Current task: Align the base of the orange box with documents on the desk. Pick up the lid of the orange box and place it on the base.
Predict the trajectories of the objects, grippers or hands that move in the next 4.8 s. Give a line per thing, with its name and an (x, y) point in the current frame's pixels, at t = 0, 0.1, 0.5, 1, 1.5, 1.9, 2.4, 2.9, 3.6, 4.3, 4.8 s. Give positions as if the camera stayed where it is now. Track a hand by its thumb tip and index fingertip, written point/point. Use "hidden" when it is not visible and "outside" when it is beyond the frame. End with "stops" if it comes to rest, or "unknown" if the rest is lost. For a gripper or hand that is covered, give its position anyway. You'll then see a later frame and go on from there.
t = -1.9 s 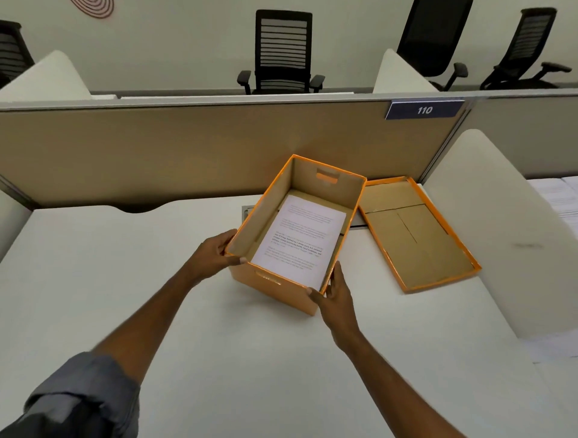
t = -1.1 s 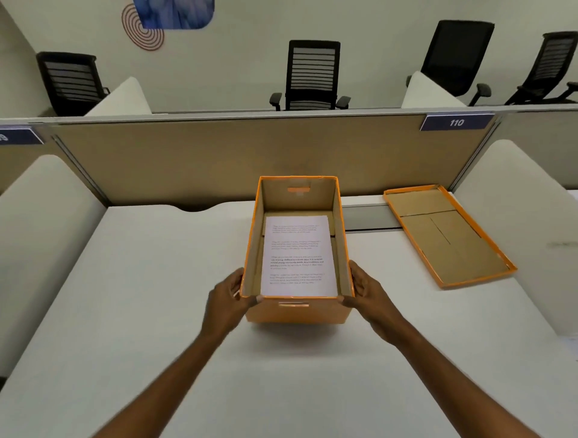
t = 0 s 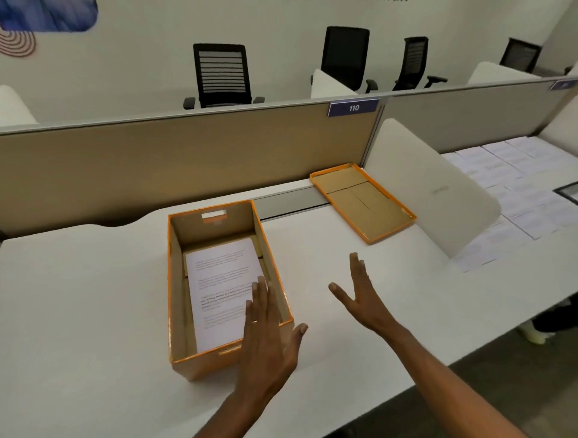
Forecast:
orange box lid: (362, 202) (362, 202) (362, 202) (362, 202) (363, 209) (365, 207) (356, 214) (358, 196) (317, 217) (279, 173) (240, 234)
left hand: (304, 323)/(266, 282) (331, 308)/(298, 269) (390, 255)/(374, 231) (393, 243)/(380, 228) (373, 249)/(353, 234) (372, 245)/(360, 237) (361, 259)/(349, 246) (348, 262)/(341, 241) (339, 296)/(369, 271) (326, 242)/(261, 230) (225, 304)/(192, 295)
right hand: (332, 285)/(353, 254) (351, 275)/(370, 245) (402, 246)/(410, 220) (405, 239)/(405, 220) (403, 233)/(409, 213) (410, 225)/(406, 225) (411, 237)/(401, 218) (425, 237)/(422, 215) (406, 277)/(393, 258) (320, 232)/(307, 230) (292, 256)/(296, 235)

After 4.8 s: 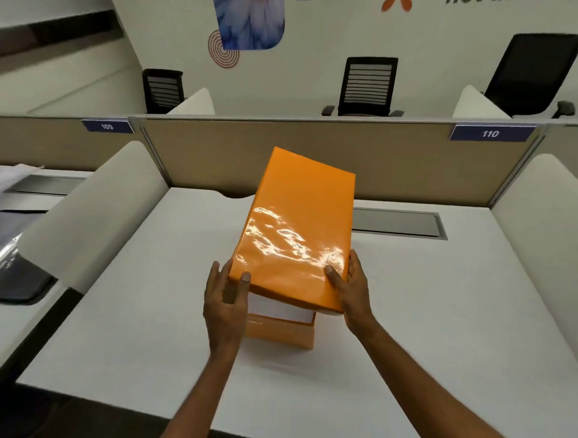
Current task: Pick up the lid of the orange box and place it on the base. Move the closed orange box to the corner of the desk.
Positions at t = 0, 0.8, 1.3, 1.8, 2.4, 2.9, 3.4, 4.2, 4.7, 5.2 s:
orange box base with documents: (280, 327) (280, 327) (280, 327) (280, 327) (280, 327) (280, 327) (280, 327) (269, 334) (221, 306) (138, 247)
orange box lid: (298, 230) (274, 255) (266, 252) (280, 257) (285, 265) (275, 251) (272, 248) (273, 255) (222, 228) (152, 184)
left hand: (247, 276)/(229, 260) (218, 304)/(212, 291) (217, 303)/(214, 286) (258, 217)/(247, 201) (278, 206)/(273, 198) (271, 235)/(267, 220) (260, 269)/(253, 245) (226, 299)/(224, 289) (164, 271)/(164, 261) (95, 217)/(100, 204)
right hand: (327, 264)/(342, 248) (297, 286)/(321, 268) (296, 287)/(319, 267) (298, 222)/(318, 207) (296, 211)/(315, 200) (283, 248)/(306, 232) (281, 279)/(304, 256) (312, 309)/(312, 298) (258, 276)/(259, 263) (167, 236)/(172, 228)

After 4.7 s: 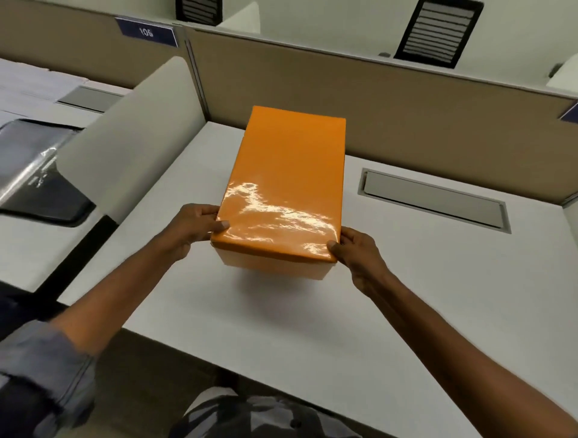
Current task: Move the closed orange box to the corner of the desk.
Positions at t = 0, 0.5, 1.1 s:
orange box base with documents: (274, 265) (180, 183) (181, 175)
orange box lid: (287, 181) (197, 111) (193, 114)
left hand: (224, 219)/(220, 207) (141, 142)/(144, 128) (143, 135)/(150, 125)
right hand: (326, 242)/(325, 228) (220, 178)/(224, 170) (212, 160)/(215, 160)

